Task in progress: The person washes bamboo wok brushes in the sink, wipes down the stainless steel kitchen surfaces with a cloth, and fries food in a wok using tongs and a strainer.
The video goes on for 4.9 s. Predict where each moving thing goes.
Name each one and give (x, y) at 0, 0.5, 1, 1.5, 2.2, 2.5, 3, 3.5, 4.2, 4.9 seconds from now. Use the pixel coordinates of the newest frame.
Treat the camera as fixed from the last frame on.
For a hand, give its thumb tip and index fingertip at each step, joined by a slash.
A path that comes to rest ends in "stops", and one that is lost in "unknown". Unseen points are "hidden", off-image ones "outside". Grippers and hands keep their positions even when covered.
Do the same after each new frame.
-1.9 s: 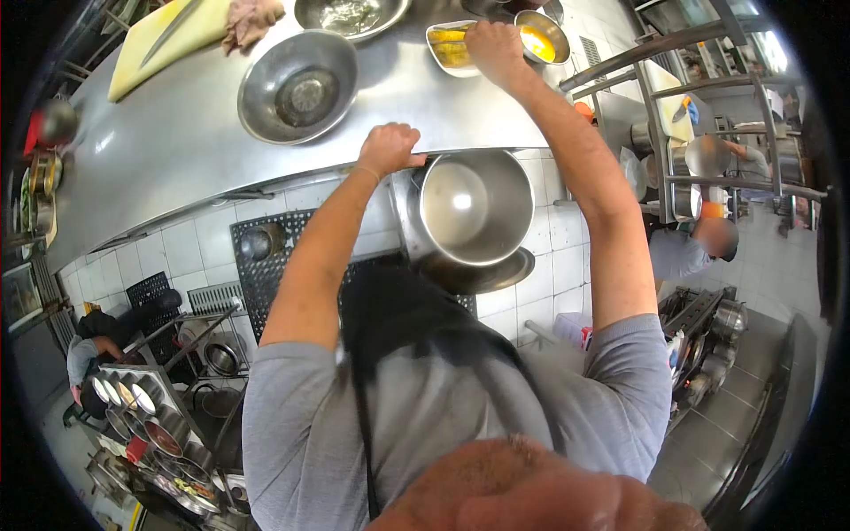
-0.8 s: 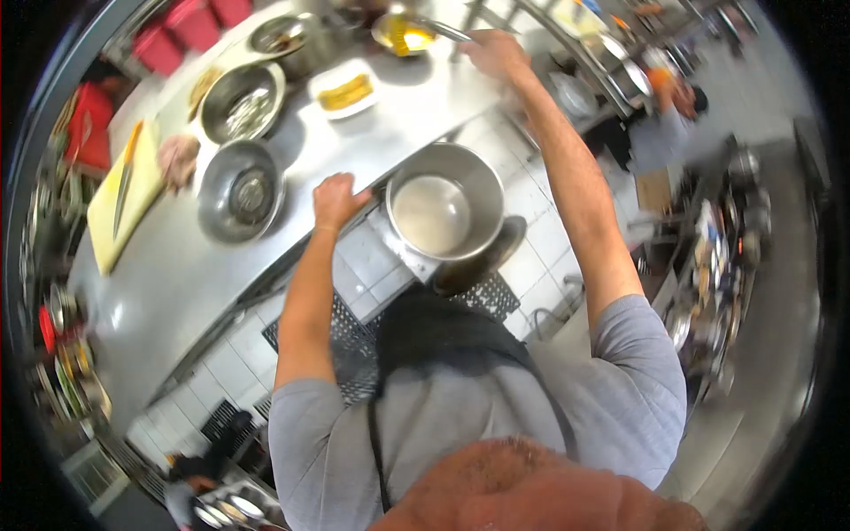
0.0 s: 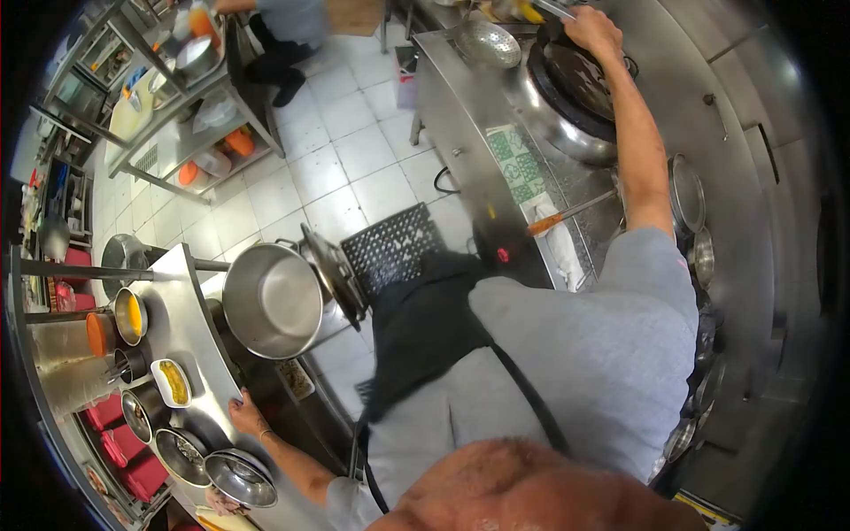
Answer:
metal tongs: (552, 9) (586, 60) (267, 122) (163, 383) (158, 382) (150, 381) (141, 340) (320, 9) (578, 53) (387, 35)
yellow plantain slice: (171, 382) (171, 382) (171, 382) (171, 382) (171, 384) (160, 389) (149, 345) (302, 20) (567, 49) hidden
left hand: (244, 389)/(242, 408) (243, 389)/(243, 407) (243, 391)/(242, 405) (240, 392)/(240, 405) (240, 393)/(239, 404) (240, 395)/(239, 405) (240, 393)/(239, 404) (242, 385)/(241, 404) (267, 292)/(269, 294) outside
right hand: (568, 17)/(574, 12) (600, 59)/(602, 57) (294, 109)/(287, 91) (165, 369)/(159, 364) (162, 373)/(162, 365) (152, 376)/(152, 366) (149, 327)/(144, 316) (354, 9)/outside (595, 59)/(596, 54) (413, 42)/(407, 26)

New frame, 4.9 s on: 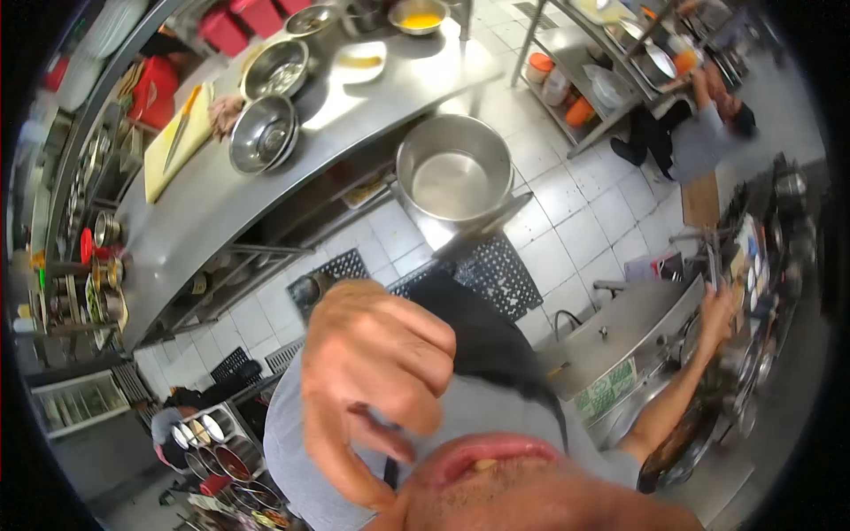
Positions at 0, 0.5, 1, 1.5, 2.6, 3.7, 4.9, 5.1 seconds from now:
metal tongs: (715, 263) (428, 62) (362, 56) (451, 40) (669, 456) (595, 268) (605, 401) (605, 400)
yellow plantain slice: (360, 61) (360, 61) (351, 61) (421, 29) (666, 447) hidden hidden hidden
white square dish: (360, 62) (360, 62) (360, 62) (360, 62) (360, 62) (363, 60) (446, 71) (446, 71)
left hand: (421, 452)/(376, 507) (299, 236)/(272, 229) (352, 227)/(346, 218) (392, 218)/(388, 206) (475, 243)/(469, 230) (346, 87)/(336, 84) (539, 236)/(538, 227) (535, 281)/(544, 273)
right hand: (712, 287)/(722, 279) (448, 72)/(451, 57) (379, 59)/(383, 55) (469, 53)/(473, 45) (669, 467)/(670, 471) (583, 284)/(594, 277) (594, 379)/(605, 400) (590, 378)/(606, 399)

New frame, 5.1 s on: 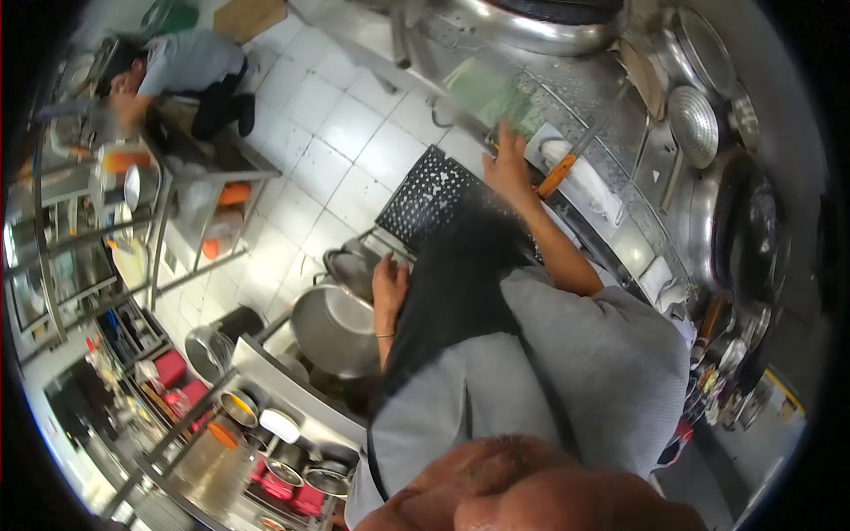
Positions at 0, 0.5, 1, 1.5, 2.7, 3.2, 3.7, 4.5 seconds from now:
long-handled wire mesh strainer: (643, 77) (643, 77) (693, 58) outside outside outside outside outside
left hand: (401, 266)/(389, 253) (409, 224)/(398, 212) (409, 199)/(400, 186) (373, 188)/(363, 180) (380, 198)/(373, 195) (376, 194)/(370, 189) (374, 200)/(367, 195) (354, 189)/(350, 185)
right hand: (487, 156)/(508, 121) (635, 170)/(647, 158) (667, 129)/(673, 118) (649, 47)/(644, 35) (566, 14)/(566, 8) (548, 4)/outside (543, 11)/(544, 2) (593, 20)/(600, 3)

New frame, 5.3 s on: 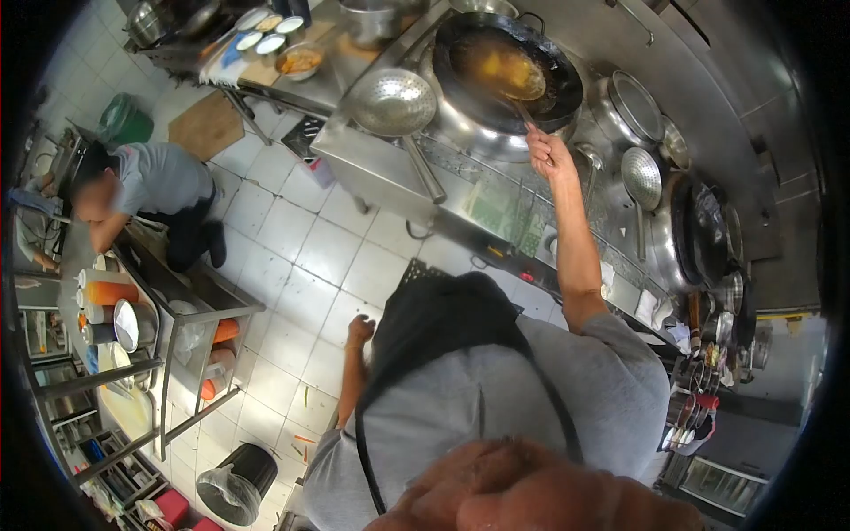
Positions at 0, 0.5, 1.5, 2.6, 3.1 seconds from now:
metal spoon: hidden hidden hidden (310, 64) (327, 53)
left hand: (373, 321)/(366, 317) (378, 320)/(368, 318) (412, 383)/(408, 380) (308, 309)/(303, 309) (246, 259)/(244, 262)
right hand: (535, 135)/(529, 125) (550, 139)/(545, 129) (468, 283)/(458, 286) (319, 90)/(321, 87) (337, 79)/(344, 74)

